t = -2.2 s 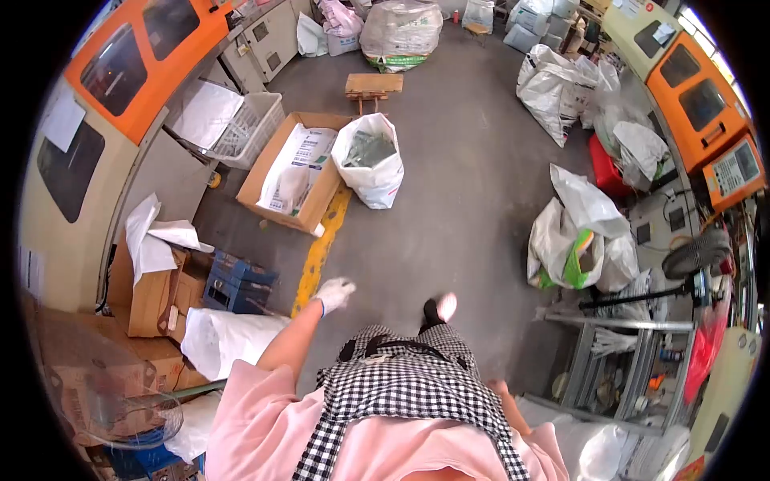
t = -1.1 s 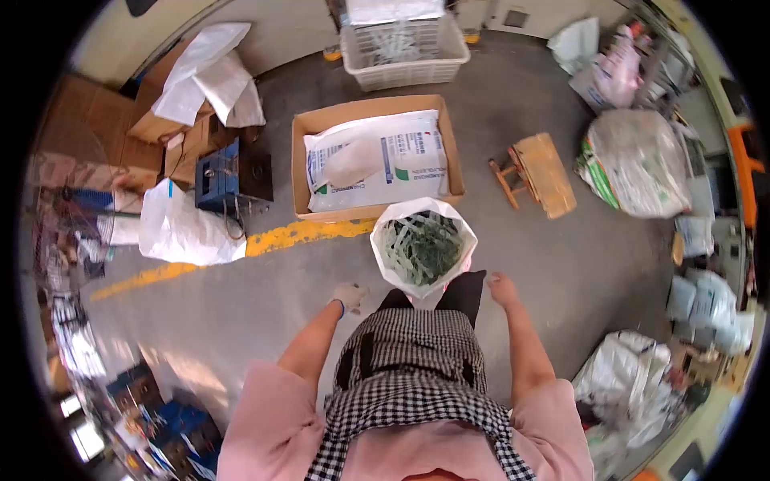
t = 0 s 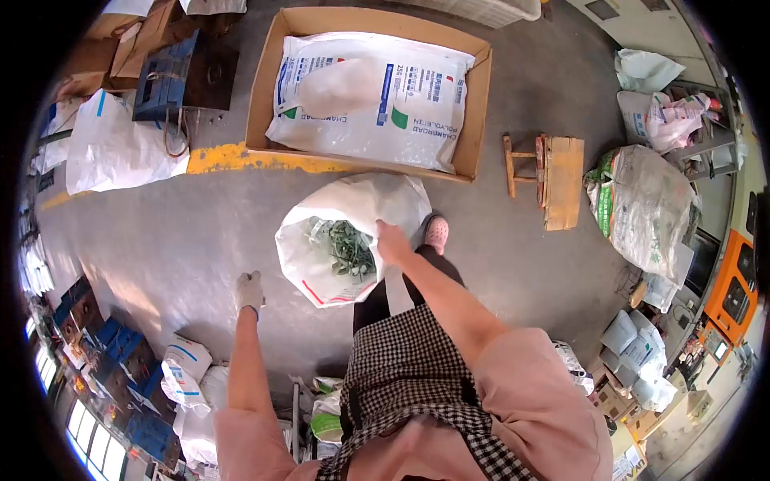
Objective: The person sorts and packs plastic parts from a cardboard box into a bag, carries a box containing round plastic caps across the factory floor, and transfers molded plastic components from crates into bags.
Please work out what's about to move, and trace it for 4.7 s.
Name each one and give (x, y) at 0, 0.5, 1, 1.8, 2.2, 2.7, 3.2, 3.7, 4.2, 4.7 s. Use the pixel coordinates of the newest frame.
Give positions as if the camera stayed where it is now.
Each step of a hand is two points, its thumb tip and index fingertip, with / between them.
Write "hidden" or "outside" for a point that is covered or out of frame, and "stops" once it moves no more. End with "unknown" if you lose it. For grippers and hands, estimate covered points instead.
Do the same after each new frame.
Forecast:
white woven sack with red stripe: (349, 240) (362, 228) (300, 238) stops
open cardboard box with resin bag liner and scoop: (369, 96) (369, 96) (369, 96) (369, 96) (369, 96) (371, 86) (360, 94) (362, 114) (365, 115) (378, 107)
white slotted plastic crate: (487, 10) (487, 10) (487, 10) (487, 10) (487, 10) outside outside outside stops
left hand: (264, 272)/(259, 279) (330, 255)/(335, 261) (284, 276)/(282, 283) (414, 200)/(383, 205) (448, 94)/(438, 106) (510, 89)/(501, 100) (422, 75)/(422, 91) (342, 35)/(327, 43) (354, 50)/(333, 54) (351, 40)/(336, 47)
right hand: (382, 236)/(378, 224) (412, 218)/(406, 206) (380, 224)/(382, 209) (510, 130)/(512, 123) (547, 78)/(545, 72) outside outside outside outside outside

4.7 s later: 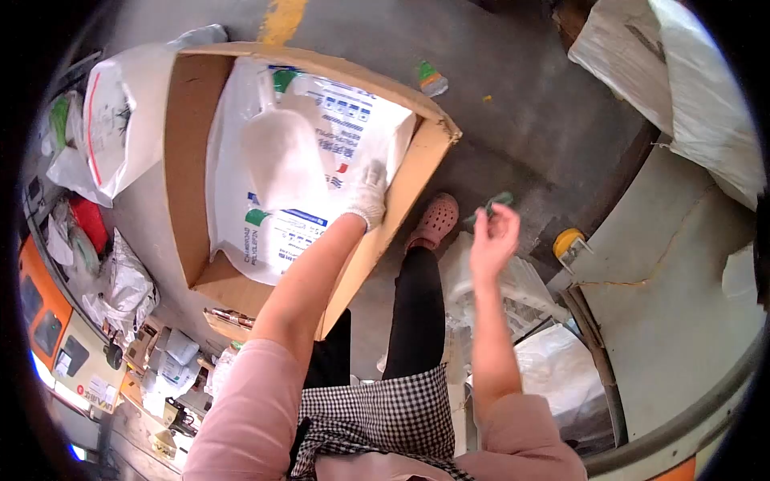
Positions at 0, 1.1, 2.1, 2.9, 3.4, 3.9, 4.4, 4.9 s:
open cardboard box with resin bag liner and scoop: (301, 180) (312, 182) (288, 186) (431, 174) (430, 162) (549, 188) (563, 155) (563, 155)
small green plastic scrap: hidden hidden hidden hidden hidden hidden (226, 236) (243, 221)
left hand: (375, 198)/(379, 168) (244, 295)/(249, 292) (241, 296)/(245, 293) (225, 263)/(228, 251) (167, 240)/(172, 242) (510, 119)/(514, 56) (232, 246)/(228, 241) (241, 225)/(241, 221)
right hand: (482, 214)/(495, 206) (340, 264)/(389, 260) (395, 198)/(365, 194) (490, 288)/(475, 263) (519, 290)/(507, 263) (535, 252)/(524, 224) (373, 213)/(393, 194) (357, 194)/(356, 185)

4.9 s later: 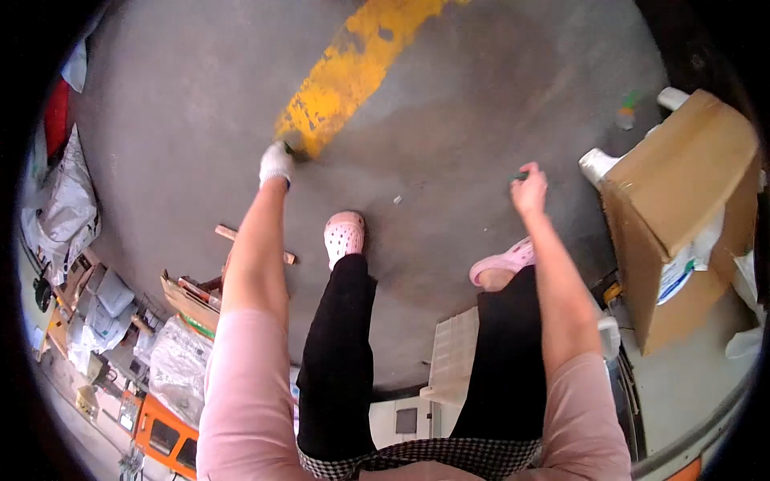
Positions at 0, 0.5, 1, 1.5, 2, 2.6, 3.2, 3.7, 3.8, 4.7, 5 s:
white woven sack with red stripe: hidden hidden hidden outside (488, 132) (509, 117) (515, 116) (547, 117) (557, 130) (600, 198) (603, 203)

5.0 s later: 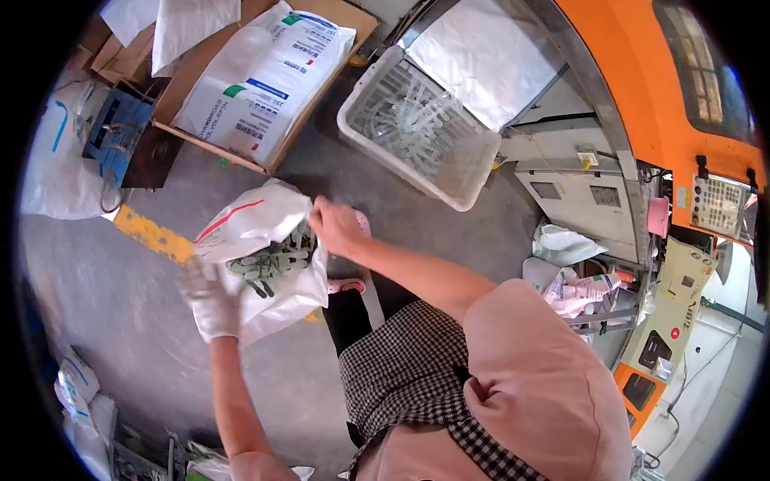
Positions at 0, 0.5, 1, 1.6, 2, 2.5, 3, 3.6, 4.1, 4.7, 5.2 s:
white woven sack with red stripe: (262, 259) (262, 267) (263, 279) (257, 266) stops
bunch of translucent plastic sprues: (409, 125) (409, 125) (409, 125) (409, 125) (414, 115) (407, 122) (416, 108) (429, 129) (251, 324) (220, 282) (227, 296)
left hand: (240, 282)/(209, 259) (294, 336)/(295, 336) (260, 292)/(244, 282) (402, 140)/(404, 153) (388, 122)/(386, 135) (394, 124)/(395, 128) (425, 130)/(421, 127) (452, 174)/(439, 160) (315, 361)/(288, 346) (227, 292)/(231, 290) (249, 316)/(224, 317)
right hand: (311, 214)/(317, 208) (261, 227)/(263, 223) (249, 222)/(243, 192) (453, 125)/(469, 117) (447, 96)/(458, 84) (428, 117)/(430, 117) (434, 129)/(433, 125) (461, 170)/(461, 143) (329, 353)/(299, 311) (243, 284)/(248, 267) (265, 287)/(265, 258)

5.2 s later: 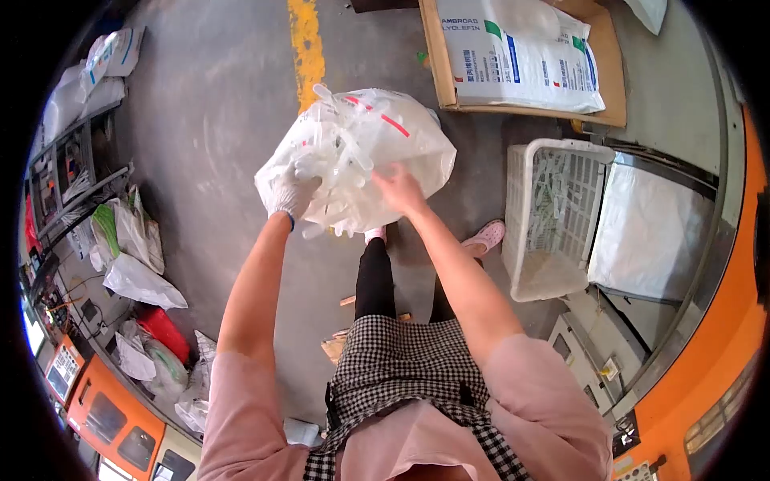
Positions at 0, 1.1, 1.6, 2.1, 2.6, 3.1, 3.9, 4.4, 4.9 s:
white woven sack with red stripe: (359, 162) (358, 159) (358, 162) (357, 161) (367, 172) (364, 178) (349, 153) stops
white slotted plastic crate: (556, 219) (556, 219) (556, 219) (556, 219) (556, 219) (556, 219) (556, 219) (536, 235) (561, 234)
bunch of translucent plastic sprues: (331, 147) (326, 163) (309, 151) (311, 140) (371, 163) (371, 179) hidden hidden hidden
two-pronged translucent plastic sprue: hidden (410, 263) (410, 263) (410, 263) (410, 263) (410, 263) (410, 263) (439, 269) (557, 217)
left hand: (322, 181)/(300, 154) (330, 180)/(316, 173) (309, 163)/(296, 157) (314, 152)/(298, 154) (394, 205)/(374, 177) (274, 160)/(272, 152) (408, 261)/(410, 247) (427, 259)/(427, 253) (538, 237)/(535, 233)
right hand: (365, 180)/(388, 160) (381, 131)/(383, 134) (368, 152)/(364, 124) (425, 220)/(416, 221) (438, 246)/(435, 238) (424, 150)/(425, 139) (485, 296)/(490, 288) (535, 286)/(548, 299) (538, 288)/(558, 289)

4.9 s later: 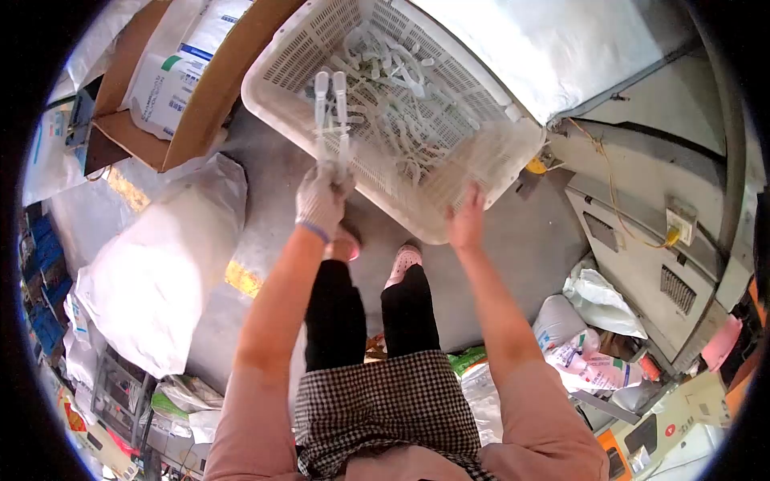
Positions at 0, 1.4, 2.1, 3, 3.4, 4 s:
white woven sack with red stripe: (159, 267) (159, 267) (159, 267) (143, 276) (169, 255) (169, 255)
white slotted plastic crate: (391, 114) (377, 95) stops
bunch of translucent and green plastic sprues: (391, 102) (391, 76) (226, 200) (133, 292) hidden hidden
left hand: (330, 165)/(335, 161) (370, 68)/(376, 71) (186, 305)/(189, 261) (124, 323)/(137, 331) (101, 320)/(96, 319) (381, 122)/(382, 100)
right hand: (454, 204)/(484, 179) (398, 79)/(399, 80) (315, 300)/(285, 258) (111, 336)/(111, 305) (305, 251)/(308, 235) (449, 129)/(449, 107)

